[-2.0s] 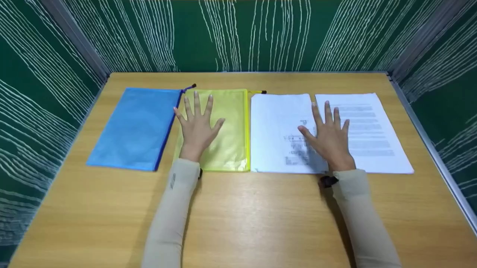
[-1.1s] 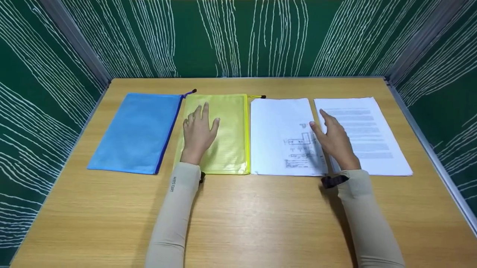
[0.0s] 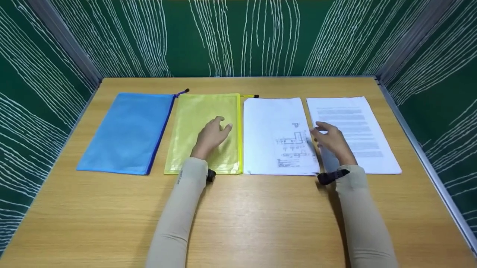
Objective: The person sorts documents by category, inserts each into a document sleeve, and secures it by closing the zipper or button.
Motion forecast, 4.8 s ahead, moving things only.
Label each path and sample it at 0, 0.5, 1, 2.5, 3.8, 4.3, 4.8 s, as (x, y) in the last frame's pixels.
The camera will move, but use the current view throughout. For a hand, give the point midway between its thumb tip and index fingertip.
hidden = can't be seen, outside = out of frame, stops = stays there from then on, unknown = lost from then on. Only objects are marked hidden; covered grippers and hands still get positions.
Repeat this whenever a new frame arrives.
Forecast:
left hand: (238, 120) (245, 124) (247, 128) (247, 131) (246, 128) stops
right hand: (323, 124) (320, 126) (318, 133) (316, 137) (316, 133) (318, 132) (321, 131)

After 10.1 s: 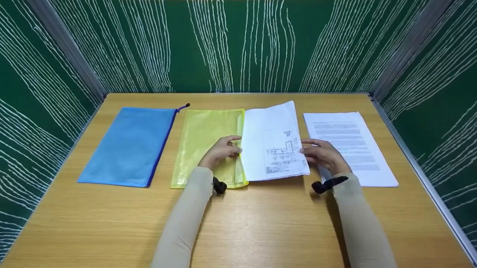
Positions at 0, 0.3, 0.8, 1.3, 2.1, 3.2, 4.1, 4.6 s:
white papers with technical drawing: (269, 143) (267, 143) (263, 144) (260, 144) (255, 145) (244, 146) (237, 147) (233, 147)
right hand: (310, 145) (308, 145) (305, 146) (301, 146) (295, 146) (283, 148) (276, 147) (273, 147)

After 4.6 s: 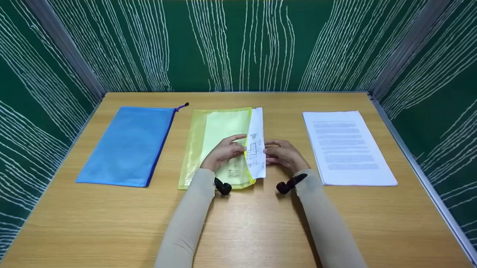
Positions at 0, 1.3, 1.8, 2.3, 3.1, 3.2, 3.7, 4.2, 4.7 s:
white papers with technical drawing: (233, 146) (230, 146) (227, 146) (224, 148) stops
right hand: (273, 146) (269, 142) (265, 142) (262, 143) (259, 144) (259, 145) (262, 146) (268, 143) (273, 140)

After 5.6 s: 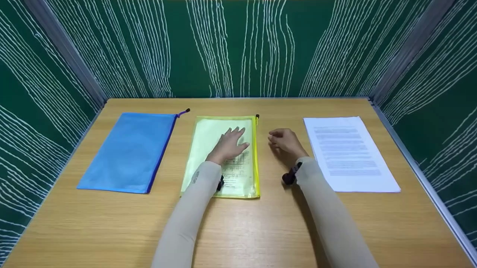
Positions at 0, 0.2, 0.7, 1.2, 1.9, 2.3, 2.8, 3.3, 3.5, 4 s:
right hand: (278, 134) (277, 132) (276, 126) (273, 121) (266, 119) (270, 120) (275, 124) stops

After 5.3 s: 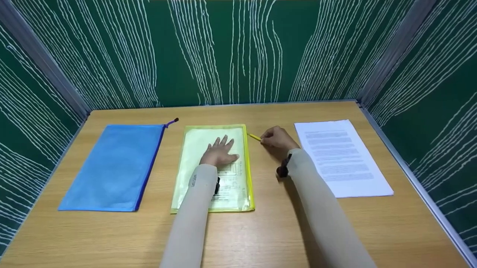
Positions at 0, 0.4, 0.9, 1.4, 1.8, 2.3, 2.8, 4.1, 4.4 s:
right hand: (271, 140) (272, 141) (272, 144) (271, 146) (271, 147) (272, 150) (273, 154) (278, 168) (279, 170)

